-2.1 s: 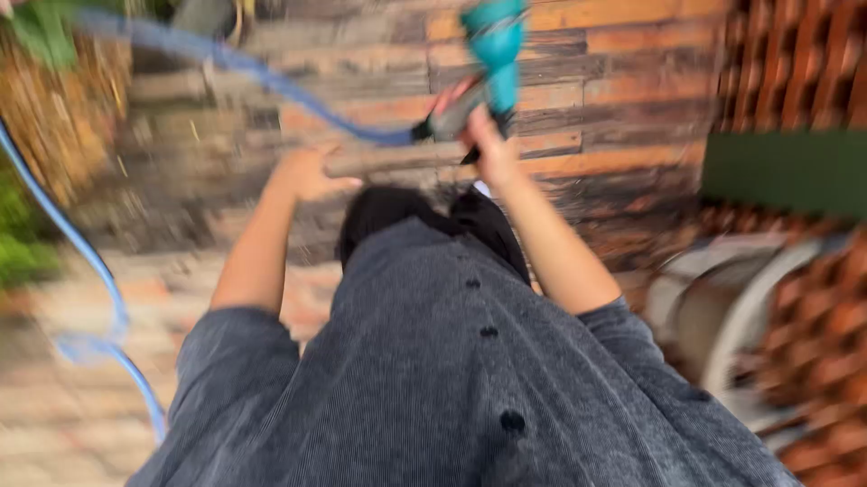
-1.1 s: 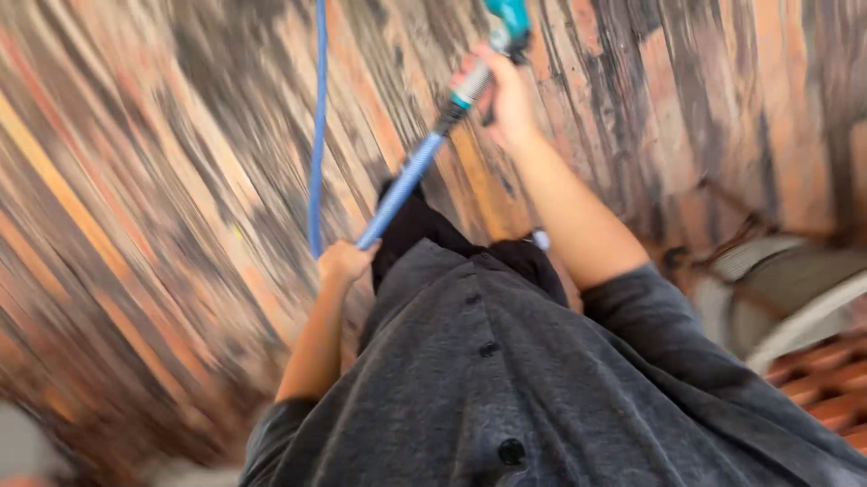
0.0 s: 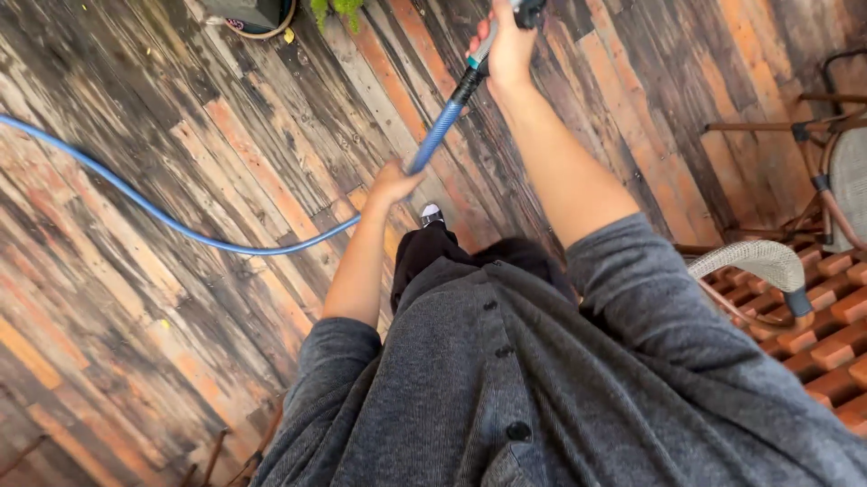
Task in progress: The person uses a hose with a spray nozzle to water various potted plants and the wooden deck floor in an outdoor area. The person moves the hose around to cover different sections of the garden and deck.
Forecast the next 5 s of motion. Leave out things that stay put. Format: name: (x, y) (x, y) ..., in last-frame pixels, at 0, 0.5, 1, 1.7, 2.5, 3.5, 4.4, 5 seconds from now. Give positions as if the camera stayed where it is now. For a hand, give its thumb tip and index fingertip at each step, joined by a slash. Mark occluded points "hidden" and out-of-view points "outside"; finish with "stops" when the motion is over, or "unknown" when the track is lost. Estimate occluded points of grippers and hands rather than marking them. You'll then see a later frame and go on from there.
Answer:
teal spray nozzle: (501, 24) outside outside outside outside outside outside outside
blue garden hose: (251, 250) (341, 173) outside outside outside outside outside outside
left hand: (425, 173)/(406, 160) (559, 43)/(528, 8) outside outside outside outside outside outside
right hand: outside/(493, 17) outside/(535, 0) outside outside outside outside outside outside

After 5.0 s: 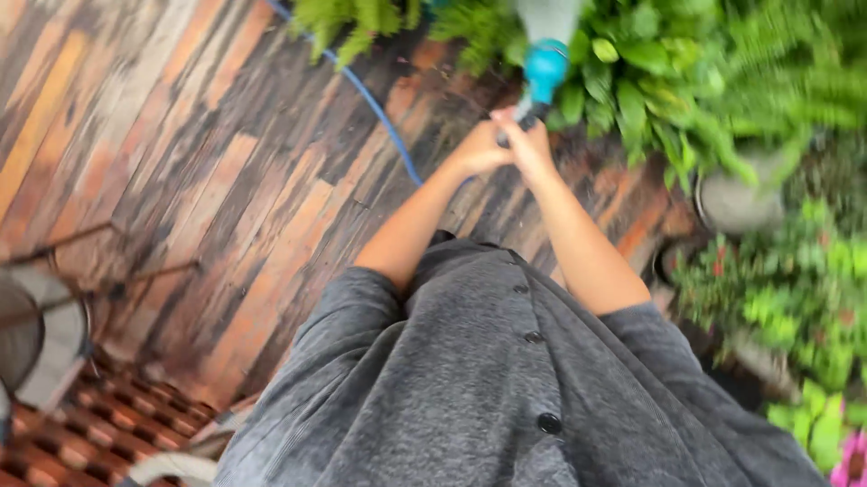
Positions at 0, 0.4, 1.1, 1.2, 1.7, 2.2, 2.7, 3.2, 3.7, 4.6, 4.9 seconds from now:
teal spray nozzle: (542, 84) (522, 73) (763, 335) (779, 458) outside (696, 420) (630, 313) (552, 297) (536, 295) (430, 259) (454, 273)
blue garden hose: (373, 106) (345, 109) (423, 157) (451, 192) (507, 364) (441, 284) (381, 254) (355, 251) (314, 238) (264, 224) (261, 206)
left hand: (519, 150)/(522, 110) (510, 157)/(493, 98) (466, 209)/(470, 187) (496, 237)/(480, 228) (549, 441)/(549, 432) (508, 358)/(502, 344) (503, 333)/(498, 315) (522, 339)/(531, 303) (517, 352)/(527, 312) (448, 308)/(442, 269) (443, 321)/(446, 278)
right hand: (499, 116)/(501, 117) (501, 89)/(488, 100) (758, 354)/(710, 318) (771, 478)/(727, 440) outside (679, 404)/(677, 404) (606, 312)/(605, 320) (533, 309)/(531, 313) (513, 305)/(513, 313) (416, 287)/(422, 283) (433, 294)/(438, 292)

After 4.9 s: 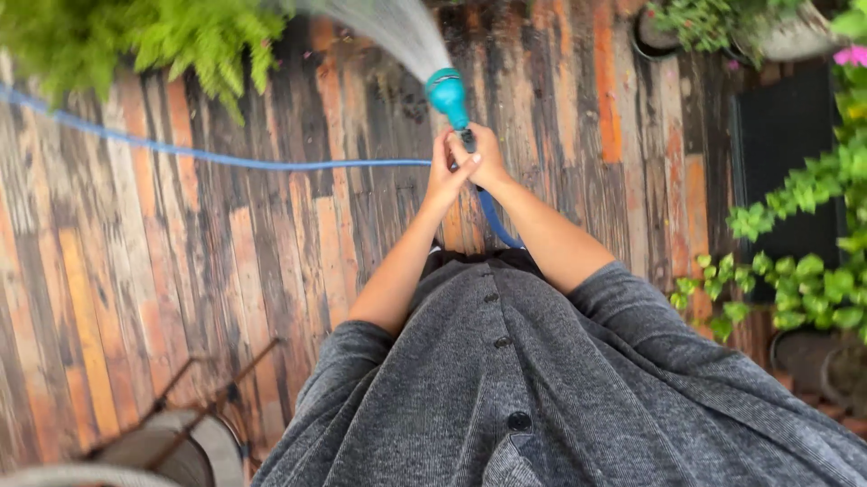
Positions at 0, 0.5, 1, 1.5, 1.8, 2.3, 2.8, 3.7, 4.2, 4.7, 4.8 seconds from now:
teal spray nozzle: (454, 108) (665, 126) (734, 152) (711, 124) (719, 96) (686, 63) (693, 66) (733, 27) outside outside outside
blue garden hose: (264, 165) (364, 171) (453, 180) (416, 171) (400, 161) (375, 155) (387, 155) (370, 161) (371, 152) (387, 147) (386, 145)
left hand: (478, 158)/(453, 128) (531, 165)/(537, 159) (688, 148)/(683, 157) (738, 85)/(715, 118) (710, 67)/(703, 97) (700, 6)/(704, 37) (707, 13)/(707, 39) outside outside outside outside
right hand: (451, 136)/(455, 137) (635, 141)/(632, 156) (704, 169)/(704, 176) (681, 146)/(682, 146) (686, 118)/(685, 118) (657, 89)/(662, 81) (664, 86)/(663, 88) (695, 52)/(696, 51) outside outside outside

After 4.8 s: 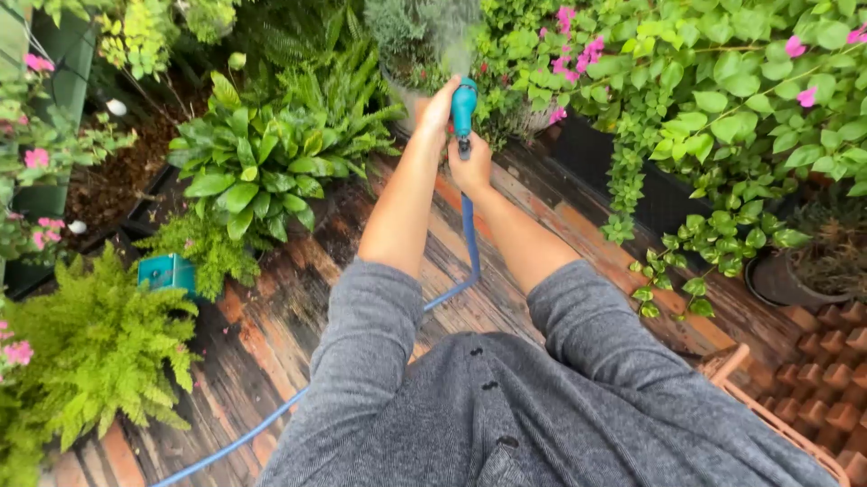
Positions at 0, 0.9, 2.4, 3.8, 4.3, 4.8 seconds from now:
teal spray nozzle: (463, 115) (460, 101) (469, 125) (413, 148) (400, 165) (431, 140)
blue garden hose: (284, 407) (274, 412) (271, 419) (269, 449) (261, 454) (262, 452)
left hand: (457, 74)/(456, 93) (432, 65)/(446, 93) (442, 89)/(456, 114) (384, 188)/(413, 178) (356, 213)/(375, 205) (358, 209)/(376, 203)
right hand: (451, 136)/(456, 144) (449, 131)/(452, 136) (456, 148)/(461, 157) (418, 179)/(425, 191) (401, 191)/(409, 200) (421, 177)/(430, 188)

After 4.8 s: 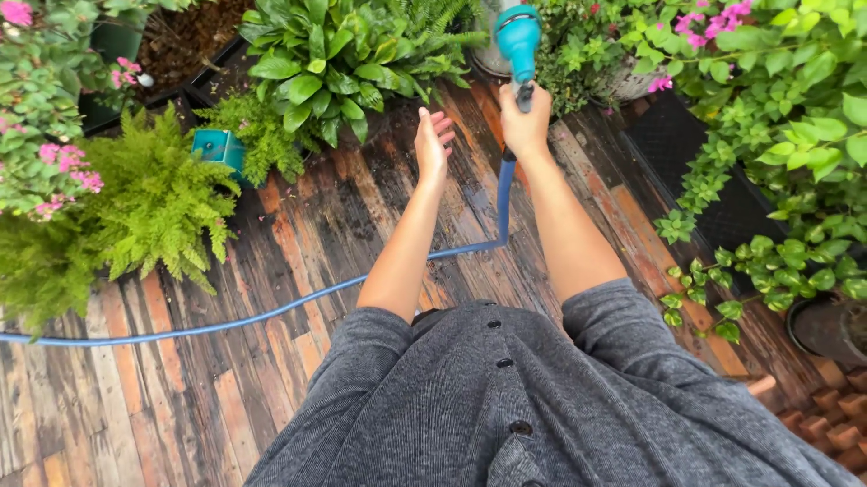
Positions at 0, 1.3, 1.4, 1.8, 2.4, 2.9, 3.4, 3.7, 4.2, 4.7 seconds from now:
teal spray nozzle: (520, 51) (605, 145) (601, 165) (593, 193) (584, 184) (613, 194) (703, 265) (712, 298) (751, 296) (751, 278)
blue garden hose: (284, 308) (309, 295) (327, 289) (345, 282) (325, 288) (345, 280) (550, 307) (560, 331) (591, 321) (599, 308)
left hand: (421, 112)/(439, 114) (521, 152)/(532, 166) (534, 162)/(543, 178) (541, 187)/(546, 205) (520, 185)/(528, 204) (557, 187)/(558, 202) (625, 225)/(619, 240) (653, 251)/(641, 265) (680, 283)/(666, 292) (700, 286)/(678, 304)
right hand: (497, 90)/(503, 106) (584, 170)/(583, 182) (583, 180)/(580, 193) (575, 211)/(574, 224) (561, 202)/(564, 212) (589, 211)/(589, 225) (670, 270)/(659, 281) (688, 293)/(677, 301) (717, 293)/(706, 299) (721, 275)/(712, 281)

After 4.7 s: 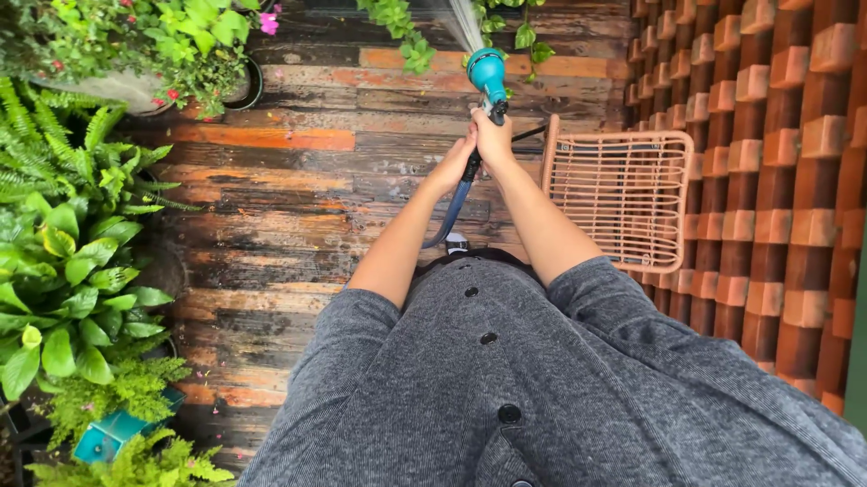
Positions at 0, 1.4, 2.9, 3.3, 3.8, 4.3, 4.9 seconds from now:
teal spray nozzle: (490, 84) (582, 80) (576, 78) (577, 85) (578, 88) (580, 90) (603, 72)
blue garden hose: (444, 230) (460, 225) (465, 220) (460, 223) (461, 224) (462, 225) hidden
left hand: (473, 133)/(481, 154) (536, 116)/(532, 120) (535, 117)/(524, 114) (531, 117)/(519, 117) (532, 120)/(520, 120) (534, 121)/(522, 123) (553, 110)/(540, 110)
right hand: (473, 109)/(474, 120) (553, 93)/(550, 102) (546, 92)/(544, 104) (546, 96)/(542, 107) (549, 97)/(545, 106) (551, 99)/(546, 110) (569, 81)/(568, 86)

